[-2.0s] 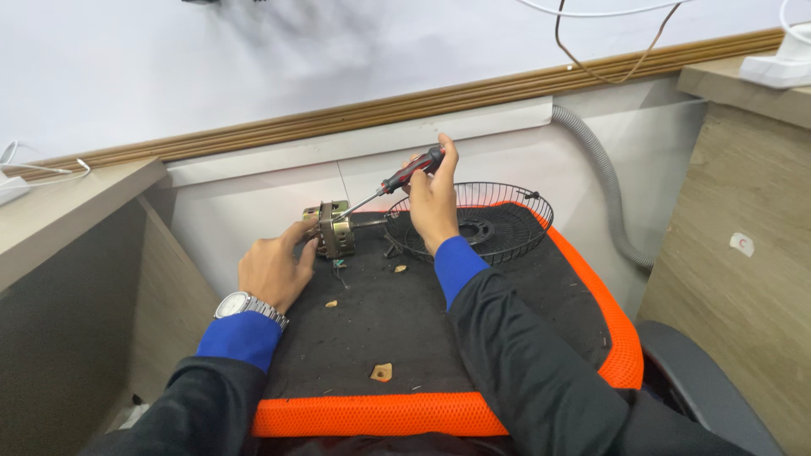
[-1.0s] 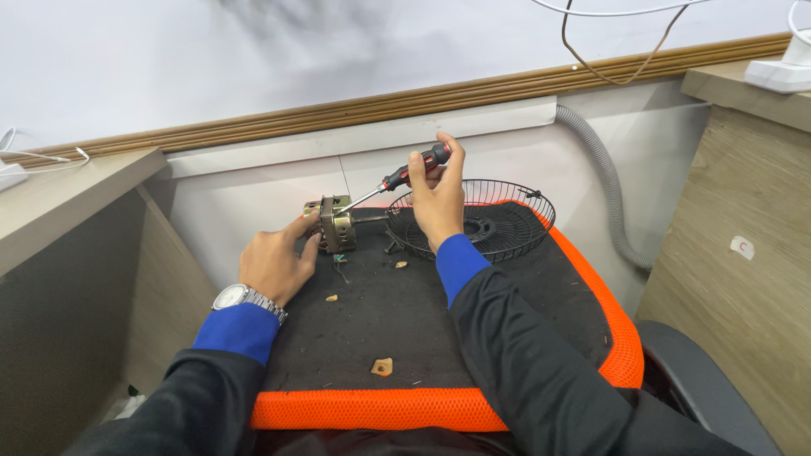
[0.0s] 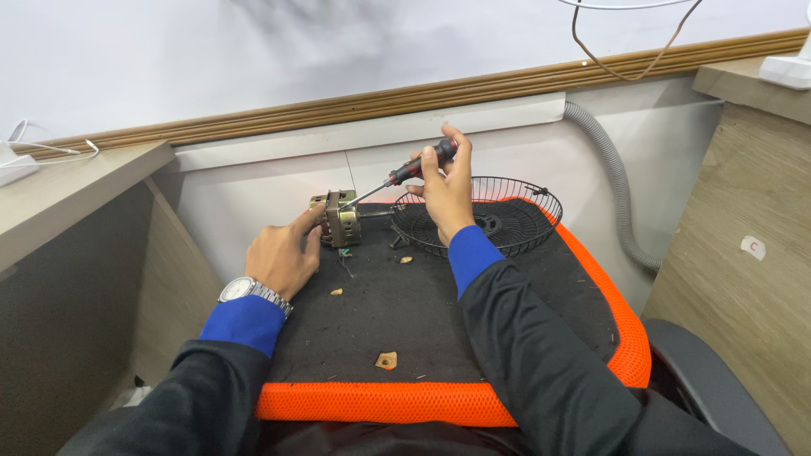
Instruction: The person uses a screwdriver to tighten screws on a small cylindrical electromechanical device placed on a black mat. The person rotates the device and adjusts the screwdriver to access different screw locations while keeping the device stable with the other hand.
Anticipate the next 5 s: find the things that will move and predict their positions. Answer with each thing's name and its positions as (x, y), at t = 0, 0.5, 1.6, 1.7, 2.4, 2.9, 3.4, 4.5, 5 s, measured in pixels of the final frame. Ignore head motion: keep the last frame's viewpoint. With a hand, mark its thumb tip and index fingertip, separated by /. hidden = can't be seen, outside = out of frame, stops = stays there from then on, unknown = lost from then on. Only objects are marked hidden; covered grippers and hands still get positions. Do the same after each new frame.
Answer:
right hand: (428, 150)/(444, 129) (422, 151)/(441, 128) (434, 158)/(448, 136) (429, 154)/(443, 131) (431, 157)/(446, 144) (428, 159)/(447, 140) (431, 158)/(448, 136) (426, 165)/(444, 160) (428, 156)/(450, 140)

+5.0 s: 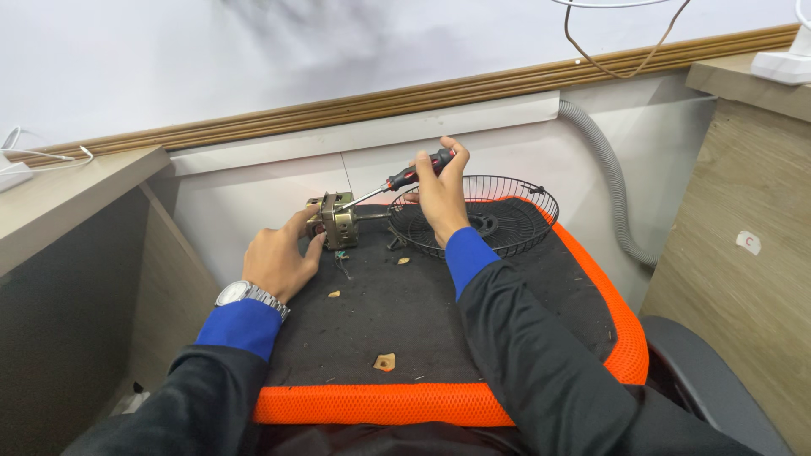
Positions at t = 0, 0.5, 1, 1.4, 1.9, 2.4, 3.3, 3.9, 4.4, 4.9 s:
red and black screwdriver: (402, 179) (401, 179) (402, 181) (436, 156) (424, 170) (422, 165) (391, 174) (390, 175) (364, 161) (373, 165)
left hand: (321, 239)/(314, 205) (321, 238)/(316, 206) (330, 246)/(309, 200) (341, 245)/(335, 184) (350, 245)/(318, 177) (361, 228)/(301, 205) (367, 258)/(314, 201) (366, 256)/(322, 211) (363, 256)/(322, 211) (360, 254)/(318, 218)
right hand: (422, 154)/(443, 138) (421, 157)/(444, 138) (421, 160)/(443, 141) (467, 140)/(485, 139) (450, 150)/(469, 143) (448, 147)/(472, 136) (391, 147)/(423, 109) (389, 148)/(420, 110) (362, 148)/(374, 97) (359, 146)/(384, 105)

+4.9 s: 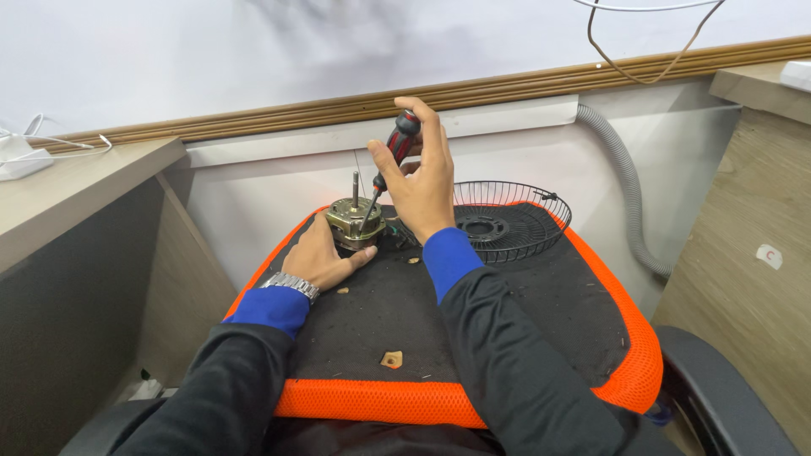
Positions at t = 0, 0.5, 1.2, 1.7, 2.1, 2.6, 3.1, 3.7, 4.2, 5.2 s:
red and black screwdriver: (387, 166) (385, 169) (366, 157) (383, 168) stops
right hand: (374, 146)/(400, 106) (390, 129)/(404, 86) (345, 136)/(360, 96) (375, 147)/(398, 100) (372, 146)/(401, 100) (375, 142)/(397, 100) (381, 134)/(392, 94) (373, 141)/(393, 95) (371, 142)/(391, 99) (387, 128)/(394, 92)

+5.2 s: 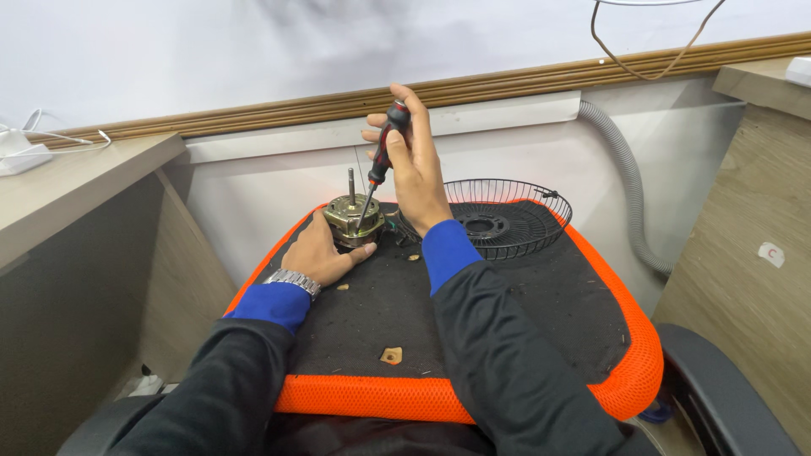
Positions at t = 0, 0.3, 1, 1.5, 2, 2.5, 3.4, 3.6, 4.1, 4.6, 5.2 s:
red and black screwdriver: (380, 163) (383, 165) (379, 166) (381, 169) (378, 168) (356, 159) (355, 151) (355, 118) (350, 145) (366, 154) (340, 117)
left hand: (372, 248)/(331, 215) (373, 249)/(330, 214) (373, 249)/(326, 207) (373, 249)/(339, 195) (373, 250)/(337, 195) (376, 252)/(338, 197) (376, 254)/(336, 195) (378, 252)/(340, 192) stops
right hand: (388, 123)/(395, 86) (384, 130)/(394, 92) (371, 149)/(393, 100) (369, 143)/(393, 100) (383, 127)/(394, 90) (349, 130)/(345, 69) (343, 142)/(339, 86) (350, 120)/(340, 61) (333, 142)/(335, 91) (347, 143)/(358, 93) (337, 127)/(328, 73)

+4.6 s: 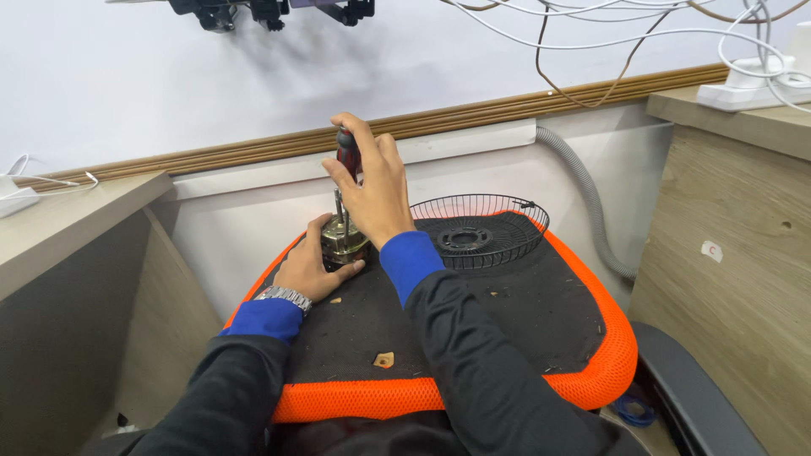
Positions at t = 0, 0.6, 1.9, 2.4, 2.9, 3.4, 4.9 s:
red and black screwdriver: (347, 175) (323, 143) (340, 154) (353, 176) (331, 166) (327, 160) (339, 171)
right hand: (330, 166)/(338, 122) (320, 152)/(311, 106) (325, 154)/(323, 103) (345, 160)/(355, 109) (316, 172)/(315, 116) (313, 165)/(311, 111) (320, 173)/(326, 120)

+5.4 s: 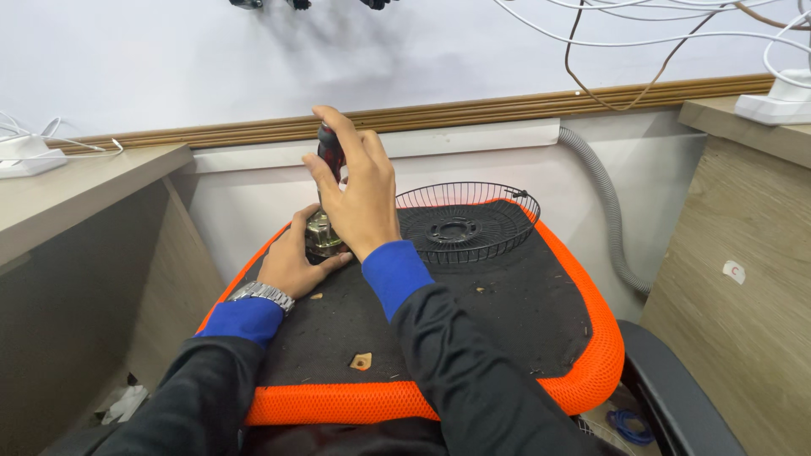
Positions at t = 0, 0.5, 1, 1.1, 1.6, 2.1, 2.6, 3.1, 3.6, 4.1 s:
red and black screwdriver: (331, 165) (343, 155) (337, 170) (332, 172) (322, 176) (333, 164) (343, 169) (339, 176) (346, 181) (355, 177)
left hand: (348, 259)/(313, 206) (356, 259)/(320, 210) (354, 259)/(323, 206) (354, 258)/(322, 205) (351, 256)/(318, 208) (352, 258)/(309, 210) (353, 257)/(316, 226) stops
right hand: (311, 165)/(321, 113) (340, 143)/(341, 88) (333, 148)/(325, 100) (319, 154)/(317, 103) (300, 164)/(303, 113) (318, 151)/(320, 102) (337, 165)/(340, 114) (327, 173)/(333, 121) (332, 171)/(347, 122) (339, 172)/(360, 125)

